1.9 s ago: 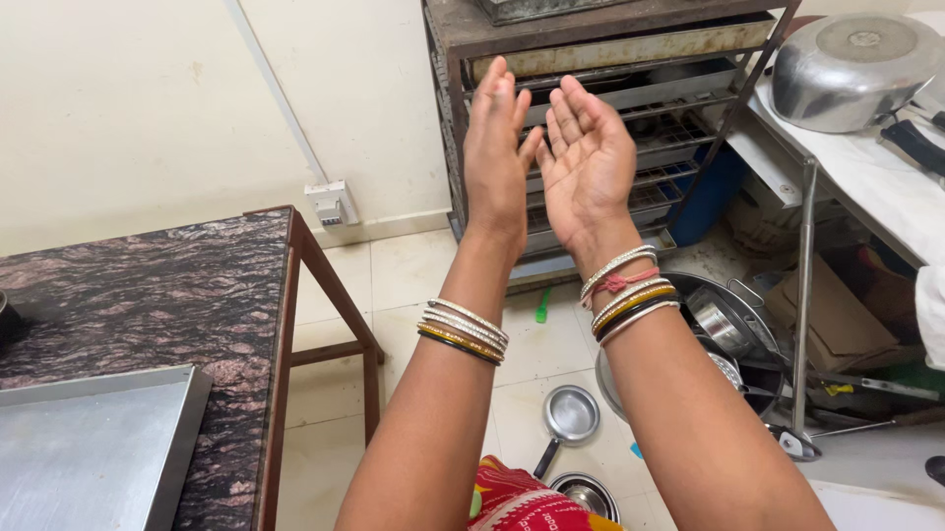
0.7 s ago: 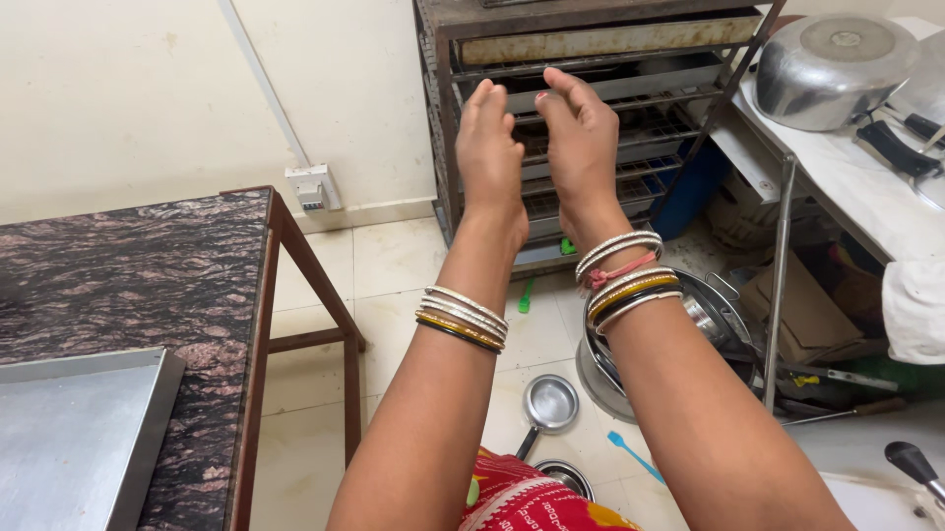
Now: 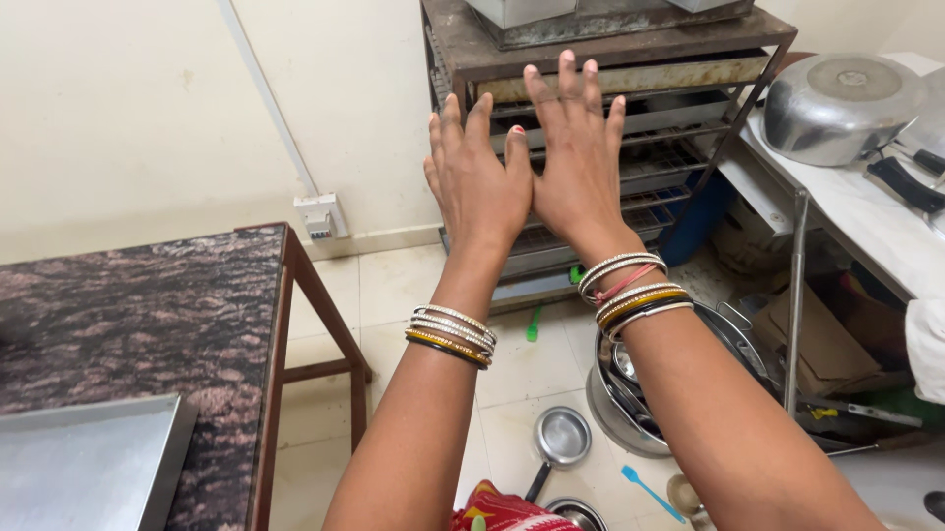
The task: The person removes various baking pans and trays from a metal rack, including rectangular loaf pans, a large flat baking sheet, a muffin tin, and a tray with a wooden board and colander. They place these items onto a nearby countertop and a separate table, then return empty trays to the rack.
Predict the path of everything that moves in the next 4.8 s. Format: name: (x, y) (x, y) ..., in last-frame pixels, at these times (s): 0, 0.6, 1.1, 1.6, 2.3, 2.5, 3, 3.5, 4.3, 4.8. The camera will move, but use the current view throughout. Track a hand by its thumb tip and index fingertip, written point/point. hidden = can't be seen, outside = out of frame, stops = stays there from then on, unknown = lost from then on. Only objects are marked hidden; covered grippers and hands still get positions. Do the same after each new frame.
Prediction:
stack of two aluminium baking pans: (524, 10) (524, 10) (524, 10) (524, 10) outside outside outside (184, 132) (168, 301) (172, 306)
left hand: (519, 133)/(483, 97) (394, 53)/(429, 40) (386, 41)/(420, 39) (471, 15)/(470, 34) (506, 33)/(482, 32) (499, 18)/(471, 14) (401, 12)/(368, 8) (198, 209)/(164, 210) (184, 359)/(154, 368) (191, 368)/(165, 375)
right hand: (509, 139)/(530, 68) (523, 42)/(495, 36) (517, 49)/(497, 54) (573, 31)/(566, 51) outside/(579, 2) outside outside (262, 121)/(249, 113) (229, 274)/(228, 257) (239, 285)/(243, 262)

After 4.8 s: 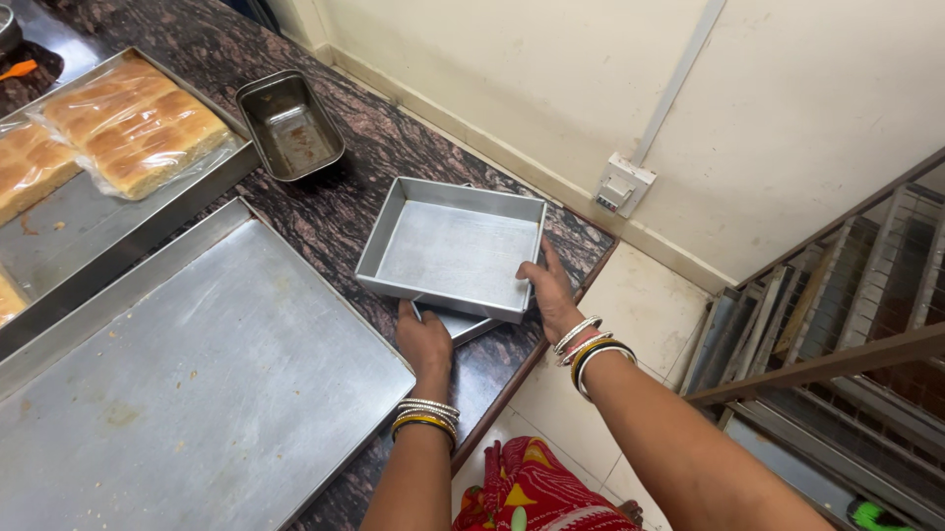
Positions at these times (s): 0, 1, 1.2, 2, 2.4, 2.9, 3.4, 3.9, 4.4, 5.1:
left hand: (426, 312)/(404, 295) (596, 140)/(545, 102) (848, 105)/(786, 56) outside outside outside outside outside outside outside
right hand: (521, 274)/(538, 236) (659, 156)/(666, 132) (901, 110)/(870, 89) outside unknown

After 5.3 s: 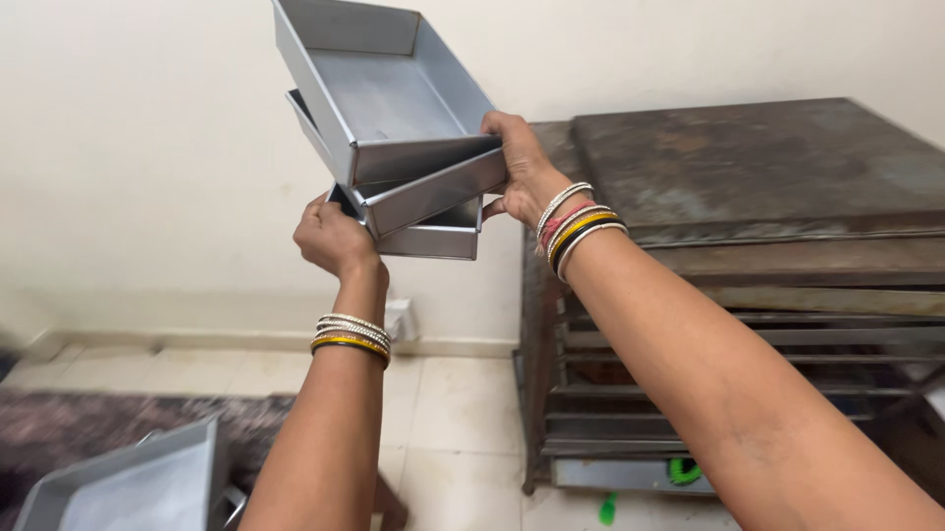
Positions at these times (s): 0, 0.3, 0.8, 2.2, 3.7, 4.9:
stack of three aluminium baking pans: (393, 136) (195, 260) outside (107, 428) (66, 426) (66, 426)
left hand: (331, 205)/(342, 191) (155, 347)/(164, 323) outside (113, 505)/(113, 478) (69, 403)/(71, 371) (562, 180)/(573, 196)
right hand: (482, 128)/(483, 143) (319, 240)/(329, 248) (36, 484)/(57, 476) (226, 401)/(232, 395) (228, 348)/(271, 328) (695, 183)/(672, 211)

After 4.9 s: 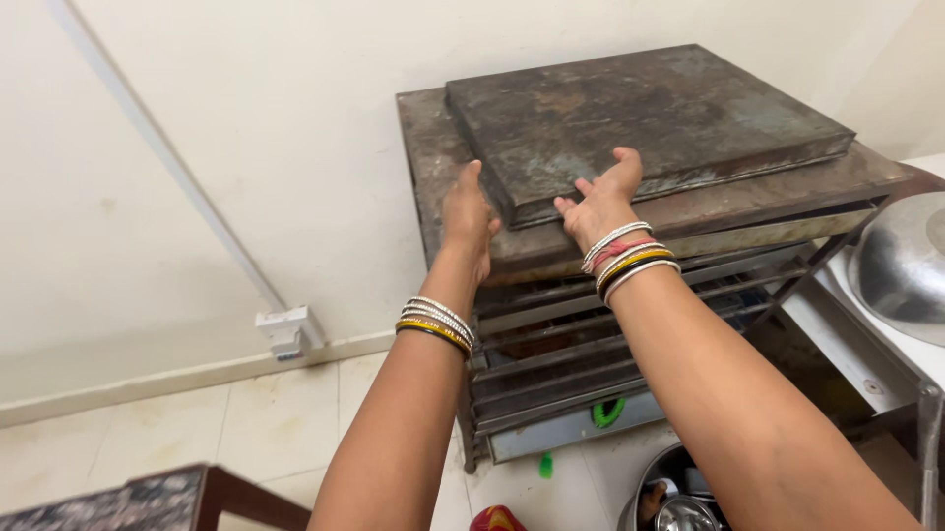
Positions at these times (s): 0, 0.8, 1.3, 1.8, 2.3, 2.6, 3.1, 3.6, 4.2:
large dark baking tray: (635, 128) (631, 111) (631, 98) outside (367, 48) (310, 158) (250, 278) outside hidden
left hand: (474, 164)/(488, 180) (519, 142)/(471, 150) (508, 112)/(506, 115) (460, 62)/(445, 64) (288, 247)/(303, 231) (258, 368)/(281, 354) (272, 448)/(332, 421) outside/(96, 480) unknown
right hand: (617, 149)/(593, 182) (681, 120)/(662, 155) (661, 105)/(666, 109) (670, 10)/(669, 11) (423, 11)/outside (294, 124)/(331, 86) (201, 255)/(231, 188) outside outside

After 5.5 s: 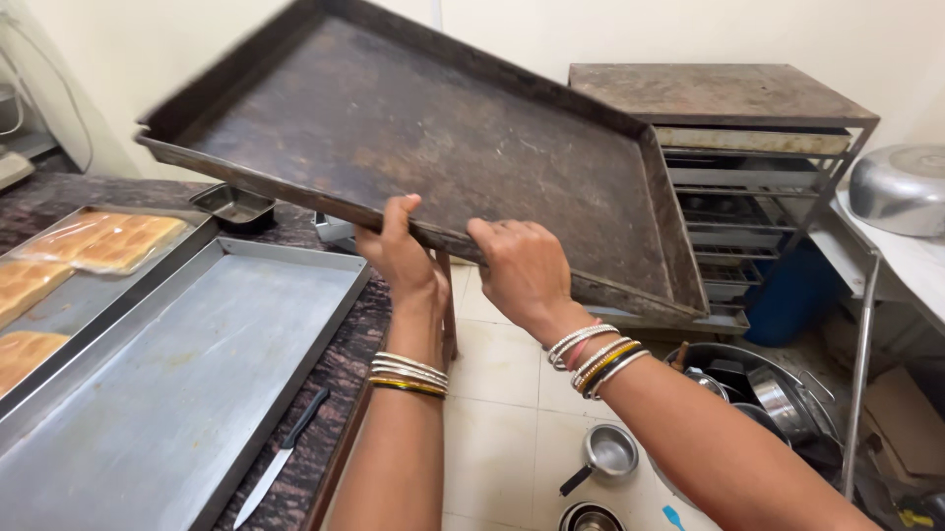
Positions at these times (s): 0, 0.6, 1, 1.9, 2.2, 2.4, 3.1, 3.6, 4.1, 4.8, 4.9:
large dark baking tray: (436, 155) (281, 192) (288, 229) outside outside outside (81, 480) (128, 464) (134, 470) stops
left hand: (406, 199)/(386, 196) (227, 278)/(226, 283) (197, 317)/(205, 311) outside outside outside outside/(70, 511) (83, 516)/(124, 495) (88, 529)/(123, 511) outside/(115, 530) outside/(116, 529)
right hand: (489, 260)/(482, 242) (350, 295)/(342, 285) (321, 336)/(317, 328) outside outside/(233, 480) (353, 511)/(407, 463) (397, 513)/(419, 433) (389, 517)/(415, 437) (379, 525)/(405, 442) (371, 521)/(396, 444) (371, 521)/(397, 444)

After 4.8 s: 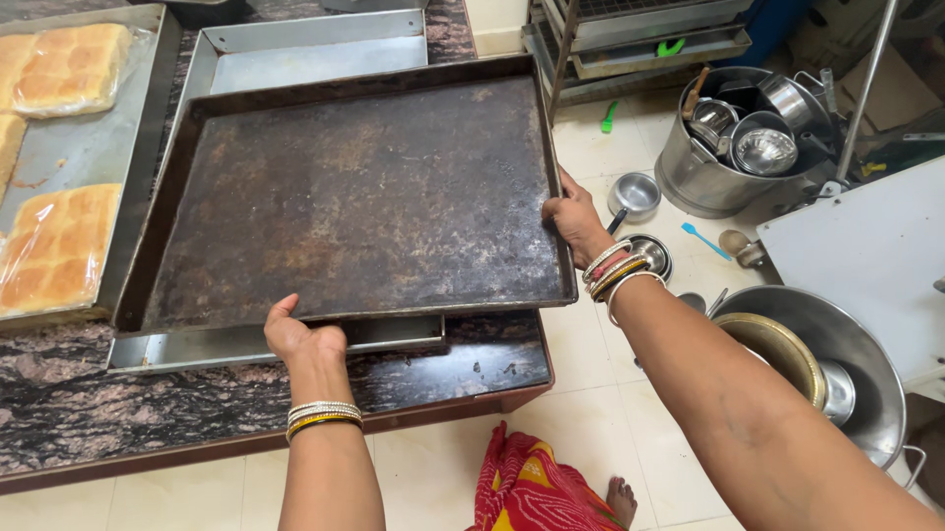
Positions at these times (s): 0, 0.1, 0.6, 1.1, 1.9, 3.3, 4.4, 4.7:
large dark baking tray: (354, 199) (356, 198) (355, 205) (361, 213) (330, 225) hidden hidden hidden
left hand: (293, 295)/(298, 288) (292, 293)/(299, 288) (293, 298)/(301, 298) (293, 296)/(296, 317) (550, 182)/(504, 157) outside outside outside
right hand: (545, 216)/(543, 158) (545, 216)/(543, 158) (541, 213)/(541, 158) (535, 214)/(537, 181) (555, 189)/(566, 164) outside outside outside

